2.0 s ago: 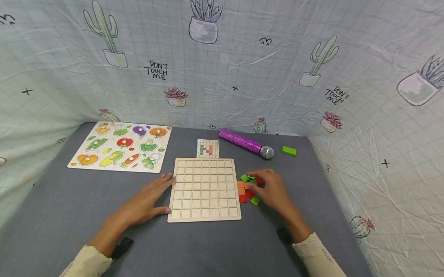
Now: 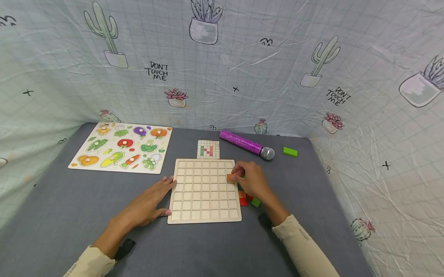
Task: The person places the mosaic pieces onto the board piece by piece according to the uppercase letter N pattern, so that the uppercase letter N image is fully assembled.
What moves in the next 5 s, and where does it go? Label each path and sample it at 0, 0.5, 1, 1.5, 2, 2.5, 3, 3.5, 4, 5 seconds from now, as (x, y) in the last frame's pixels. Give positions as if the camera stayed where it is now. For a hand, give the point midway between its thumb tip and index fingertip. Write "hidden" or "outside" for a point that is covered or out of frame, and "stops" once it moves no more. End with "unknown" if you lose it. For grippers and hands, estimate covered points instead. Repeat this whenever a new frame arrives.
orange square tile: (230, 178) (222, 177) (215, 179) stops
orange square tile: (248, 187) (248, 187) (248, 187) (248, 187) (248, 187) (248, 187) (248, 187) (247, 186) (235, 184) (214, 186)
right hand: (230, 177) (222, 176) (215, 177) (215, 178) (232, 181) (246, 186) (245, 188) (244, 186) (235, 184) (215, 187)

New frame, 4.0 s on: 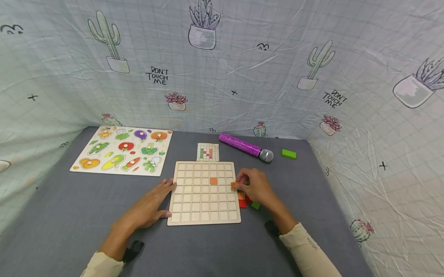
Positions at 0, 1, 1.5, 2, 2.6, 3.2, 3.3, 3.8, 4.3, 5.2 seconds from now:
orange square tile: (234, 185) (213, 188) stops
orange square tile: (241, 196) (241, 196) (241, 196) (241, 196) (241, 196) (241, 198) (241, 198) (235, 197) (223, 199) (213, 197)
right hand: (234, 186) (214, 188) (214, 188) (224, 184) (238, 194) (239, 198) (239, 197) (234, 195) (223, 198) (214, 196)

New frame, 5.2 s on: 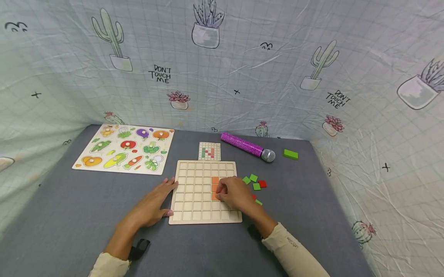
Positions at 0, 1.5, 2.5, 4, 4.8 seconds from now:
red square tile: hidden (244, 205) (237, 201) (216, 206) (216, 206)
right hand: (216, 196) (241, 204) (236, 200) (220, 204) (248, 194)

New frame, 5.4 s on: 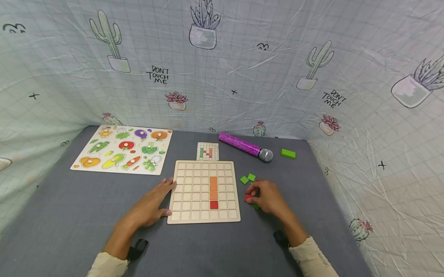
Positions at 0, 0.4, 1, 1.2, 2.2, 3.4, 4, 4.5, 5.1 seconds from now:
red square tile: (248, 198) (244, 198) (221, 197) (214, 197) (205, 197) stops
right hand: (245, 198) (241, 198) (222, 197) (215, 197) (206, 196) (245, 188) (258, 183) (257, 185) (252, 183)

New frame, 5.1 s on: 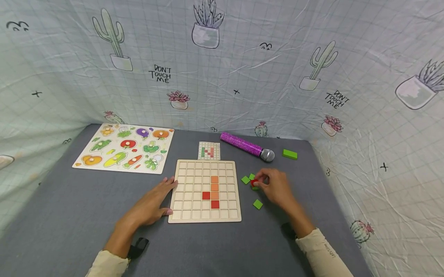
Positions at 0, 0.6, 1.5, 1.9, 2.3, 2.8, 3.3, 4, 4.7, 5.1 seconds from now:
red square tile: (254, 183) (227, 190) (203, 189) (200, 187) stops
right hand: (253, 183) (228, 190) (203, 188) (200, 186) (197, 187) (201, 187) (220, 182) (242, 180) (241, 183) (238, 180)

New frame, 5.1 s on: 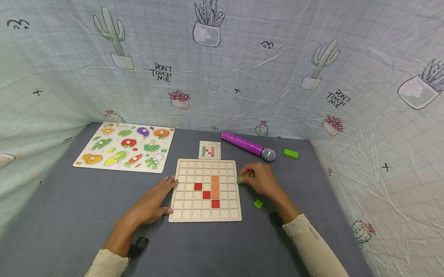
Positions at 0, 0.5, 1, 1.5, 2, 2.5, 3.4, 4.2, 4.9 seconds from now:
green square tile: (241, 179) (228, 179) (212, 178) (199, 178) (192, 179) stops
right hand: (238, 179) (228, 177) (212, 177) (200, 178) (193, 176) (191, 177) (211, 176) (240, 176) (251, 176)

